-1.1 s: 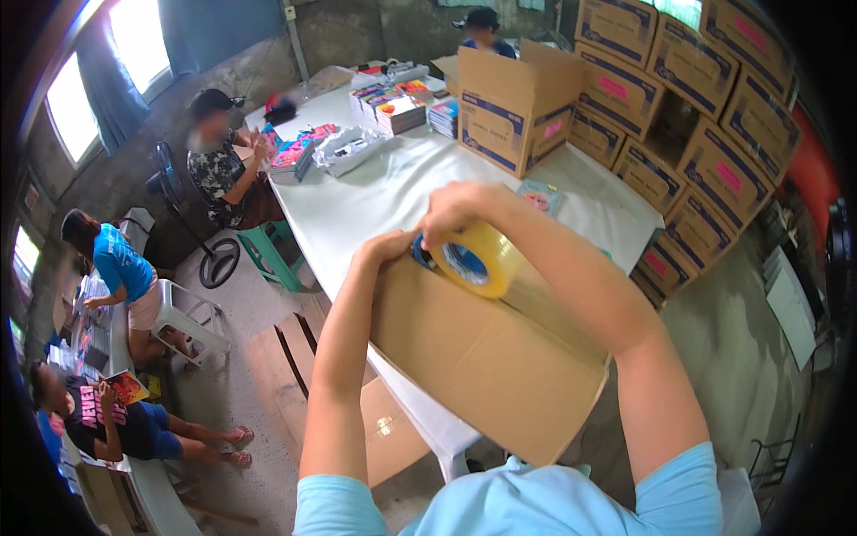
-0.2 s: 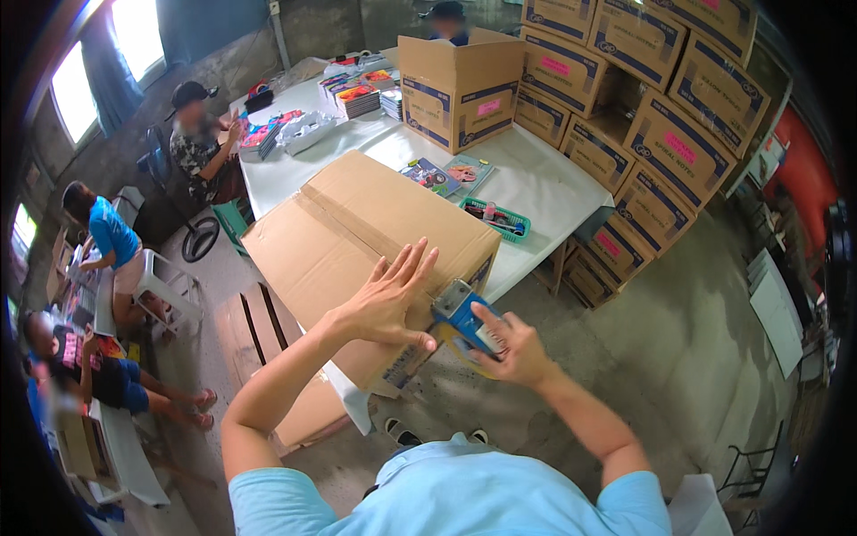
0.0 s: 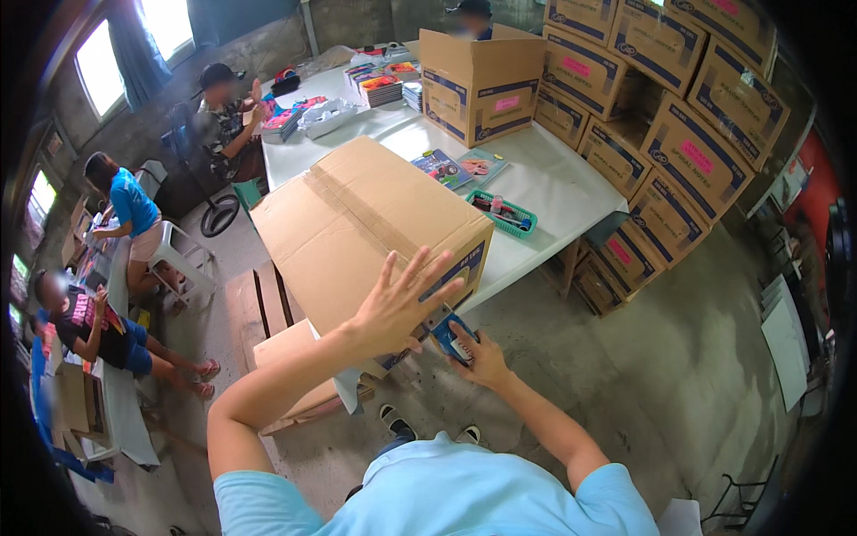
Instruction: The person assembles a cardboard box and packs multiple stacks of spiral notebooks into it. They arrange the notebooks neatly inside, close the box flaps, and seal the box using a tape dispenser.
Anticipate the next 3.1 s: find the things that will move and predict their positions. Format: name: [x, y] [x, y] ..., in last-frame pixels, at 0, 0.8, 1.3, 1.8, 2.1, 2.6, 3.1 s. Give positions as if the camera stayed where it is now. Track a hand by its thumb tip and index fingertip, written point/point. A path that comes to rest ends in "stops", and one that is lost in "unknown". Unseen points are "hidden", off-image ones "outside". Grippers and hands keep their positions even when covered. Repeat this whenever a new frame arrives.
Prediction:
blue tape dispenser with clear tape roll: [451, 336] [521, 365] [462, 323] [454, 333] [431, 315] [448, 334] [469, 397]
left hand: [421, 349]/[451, 275] [439, 304]/[462, 330] [406, 243]/[405, 244] [300, 157]/[298, 158] [296, 179]/[298, 179] [378, 285]/[391, 235] [414, 319]/[436, 287]
right hand: [450, 359]/[454, 322] [520, 397]/[524, 361] [465, 377]/[469, 319] [444, 384]/[462, 322] [424, 368]/[437, 303] [448, 376]/[453, 324] [459, 412]/[453, 388]

